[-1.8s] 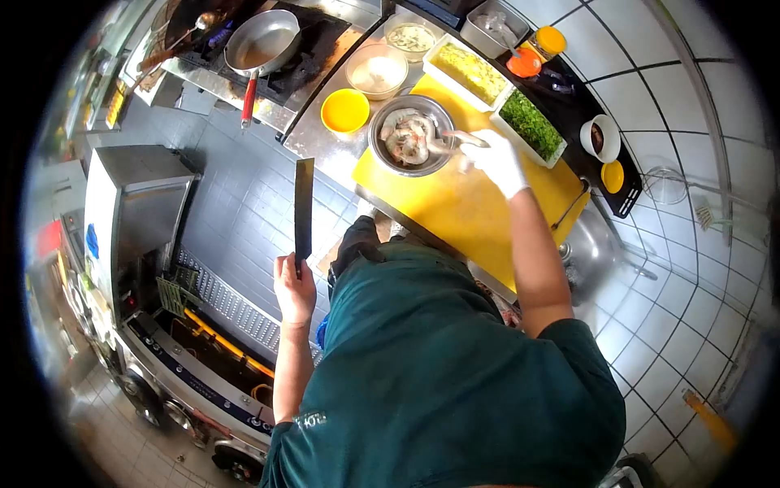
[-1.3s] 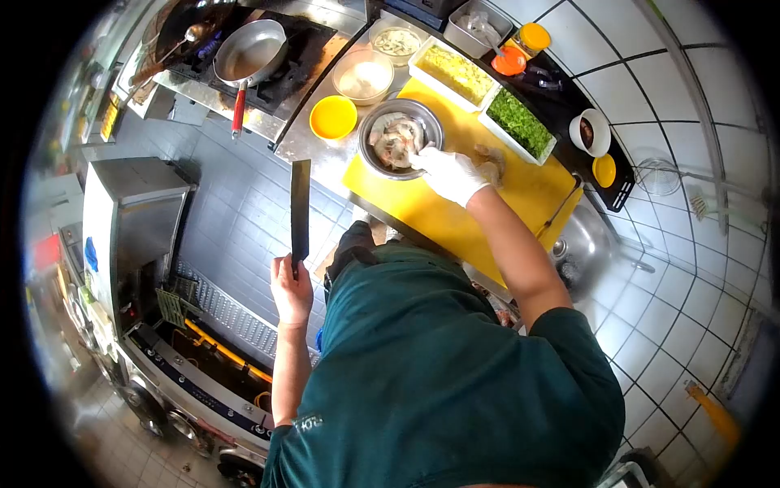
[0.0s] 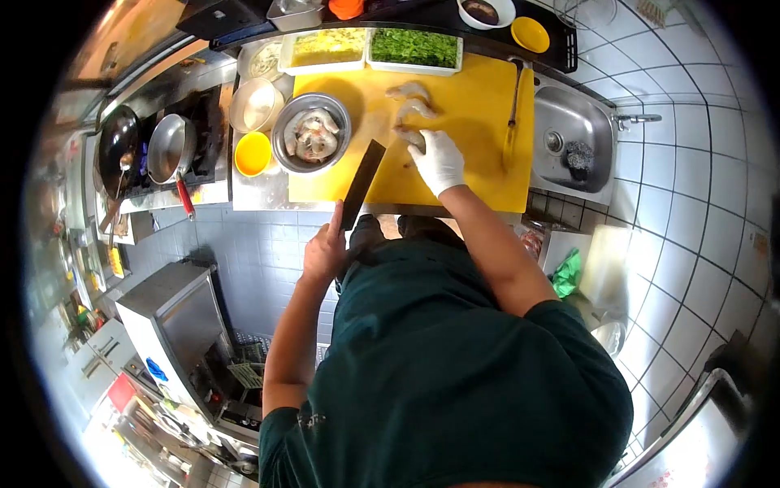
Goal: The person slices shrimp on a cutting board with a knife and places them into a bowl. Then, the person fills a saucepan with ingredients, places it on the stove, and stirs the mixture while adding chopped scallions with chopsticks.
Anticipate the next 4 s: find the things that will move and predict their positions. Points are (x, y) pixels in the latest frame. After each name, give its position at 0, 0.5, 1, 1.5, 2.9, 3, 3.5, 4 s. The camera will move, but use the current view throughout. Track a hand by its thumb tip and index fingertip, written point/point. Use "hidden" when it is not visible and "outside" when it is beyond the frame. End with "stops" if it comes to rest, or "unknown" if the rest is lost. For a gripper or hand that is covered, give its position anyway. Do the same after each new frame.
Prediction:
cleaver with wooden handle: (362, 185) (407, 156) (407, 157) (370, 160) (380, 149) (381, 148) (425, 131) (407, 145)
raw shrimp: (409, 90) (409, 90) (409, 90) (409, 90) (398, 94) (409, 105) (424, 132) (432, 140)
raw shrimp: (414, 109) (414, 109) (414, 109) (407, 107) (367, 118) stops
raw shrimp: (411, 137) (414, 140) (416, 145) (372, 108) hidden hidden (371, 118) (371, 118)
left hand: (342, 234)/(338, 200) (367, 218)/(384, 180) (369, 219)/(384, 182) (353, 219)/(351, 179) (367, 204)/(360, 168) (366, 205)/(361, 168) (383, 203)/(399, 159) (381, 206)/(384, 162)
right hand: (413, 147)/(424, 135) (432, 169)/(431, 163) (438, 165)/(438, 159) (421, 114)/(420, 105) (418, 100)/(409, 86) (427, 111)/(418, 99) (441, 160)/(442, 152) (442, 158)/(447, 152)

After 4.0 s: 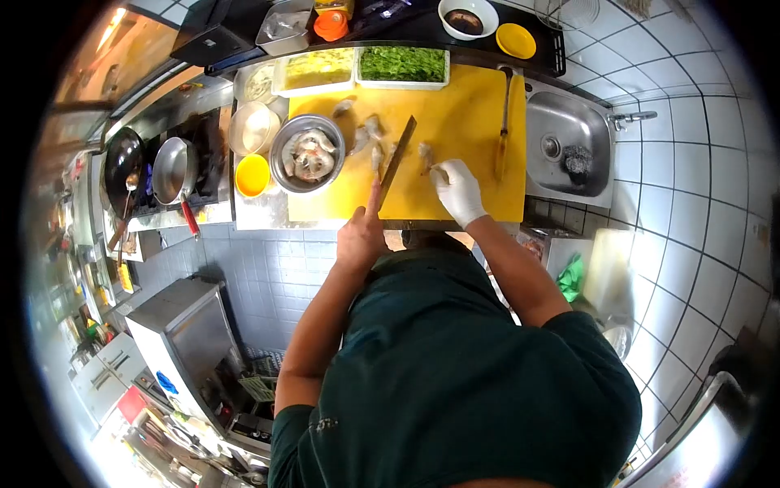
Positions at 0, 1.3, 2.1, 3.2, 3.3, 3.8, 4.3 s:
cleaver with wooden handle: (395, 163) (410, 175) hidden hidden hidden hidden hidden
steel bowl of shrimp: (307, 154) (264, 224) (182, 370) (118, 351) (113, 350) (105, 335) (100, 335)
left hand: (376, 224)/(375, 181) (266, 251)/(265, 240) (200, 378)/(197, 374) (130, 359)/(130, 358) (124, 357)/(124, 356) (111, 340)/(114, 341) (106, 340)/(108, 341)
right hand: (433, 173)/(439, 167) (346, 215)/(344, 202) (179, 332)/(179, 326) (102, 305)/(104, 301) (102, 298)/(106, 296) (95, 288)/(97, 283) (91, 287)/(93, 281)

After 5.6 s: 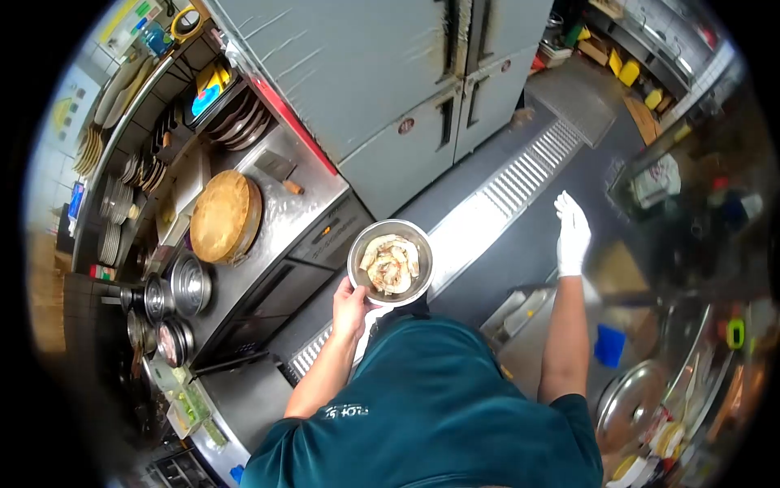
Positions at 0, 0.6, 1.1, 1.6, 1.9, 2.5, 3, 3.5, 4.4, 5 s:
steel bowl of shrimp: (390, 262) (417, 133) (466, 90) (496, 23) (468, 14) hidden hidden hidden hidden hidden
grey upper refrigerator door: (509, 27) (509, 27) (523, 1) (600, 19) outside outside outside hidden hidden hidden
left hand: (365, 289)/(366, 274) (395, 148)/(394, 137) (455, 100)/(448, 92) (490, 28)/(480, 27) (472, 24)/(464, 27) (387, 357)/(388, 364) (451, 373)/(452, 378) (443, 429)/(451, 430) outside outside
right hand: (567, 208)/(564, 197) (504, 17)/(502, 17) (510, 19)/(508, 16) (571, 56)/(573, 51) (551, 26)/(542, 24) outside/(480, 2) (373, 233)/(377, 230) (290, 292)/(296, 285) outside outside

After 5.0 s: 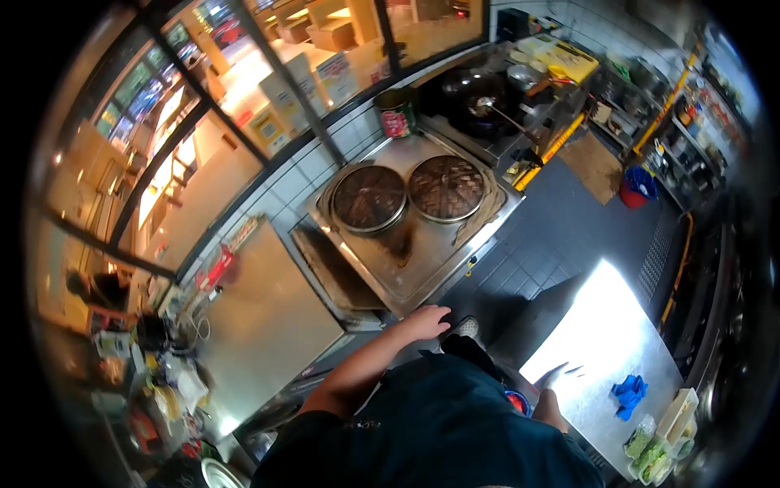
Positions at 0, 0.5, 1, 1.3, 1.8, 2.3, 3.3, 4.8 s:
long metal wok ladle: (506, 118) (506, 118) (506, 118) (503, 113) (497, 96) (518, 109) (511, 103) (508, 103)
left hand: (446, 324)/(447, 308) (522, 224)/(520, 230) (533, 135)/(528, 148) (527, 128)/(525, 130) (528, 121)/(517, 114) (539, 117)/(531, 110) (529, 107)/(521, 105) (528, 109)/(521, 103)
right hand: (566, 363)/(578, 365) (580, 355)/(593, 362) (617, 304)/(628, 313) (640, 255)/(649, 259) (643, 204)/(647, 203) (655, 210)/(657, 215) (638, 212)/(639, 217) (635, 217)/(636, 222)

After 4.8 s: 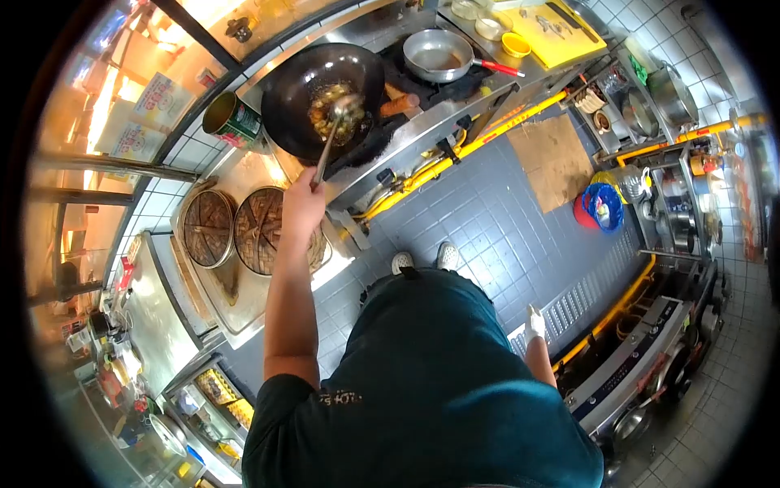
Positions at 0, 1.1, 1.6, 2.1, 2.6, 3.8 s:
saucepan with red handle: (439, 55) (439, 55) (439, 55) (439, 55) (460, 31) (646, 152)
left hand: (318, 187)/(316, 169) (431, 158)/(411, 141) (560, 163)/(556, 146) (541, 119)/(533, 111) (546, 105)/(539, 97) (636, 115)/(633, 114)
right hand: (528, 306)/(530, 306) (592, 270)/(590, 271) (616, 171)/(611, 170) (519, 66)/(513, 47) (520, 54)/(517, 62) (645, 164)/(642, 167)

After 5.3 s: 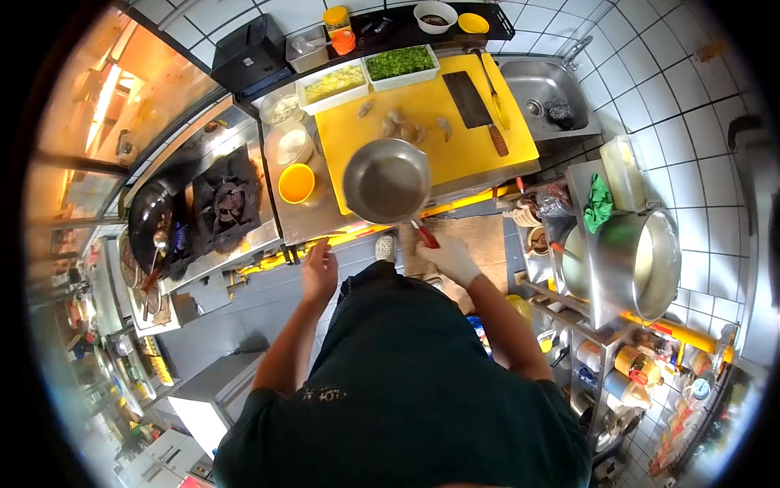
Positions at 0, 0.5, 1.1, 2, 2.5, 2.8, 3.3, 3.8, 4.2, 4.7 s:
cleaver with wooden handle: (470, 106) (470, 106) (469, 103) (457, 115) (367, 134) (356, 138) (378, 170) (424, 144) (355, 145) (177, 237)
saucepan with red handle: (386, 182) (333, 151) (228, 182) (220, 185) stops
pile of cut shrimp pieces: (403, 127) (403, 127) (403, 127) (403, 127) (403, 127) (403, 127) (422, 138) (383, 127) (347, 118) hidden
left hand: (331, 254)/(327, 238) (349, 212)/(356, 213) (259, 214)/(263, 217) (438, 166)/(418, 132) (380, 169)/(372, 156) (357, 176)/(353, 161) (398, 201)/(390, 193) (434, 175)/(426, 169) (374, 186)/(361, 175) (170, 250)/(169, 246)
right hand: (422, 248)/(429, 248) (352, 231)/(352, 214) (490, 140)/(495, 123) (464, 136)/(463, 144) (411, 166)/(405, 150) (449, 145)/(455, 121) (420, 133)/(429, 103) (409, 126)/(414, 104) (334, 127)/(329, 108) (160, 239)/(157, 234)

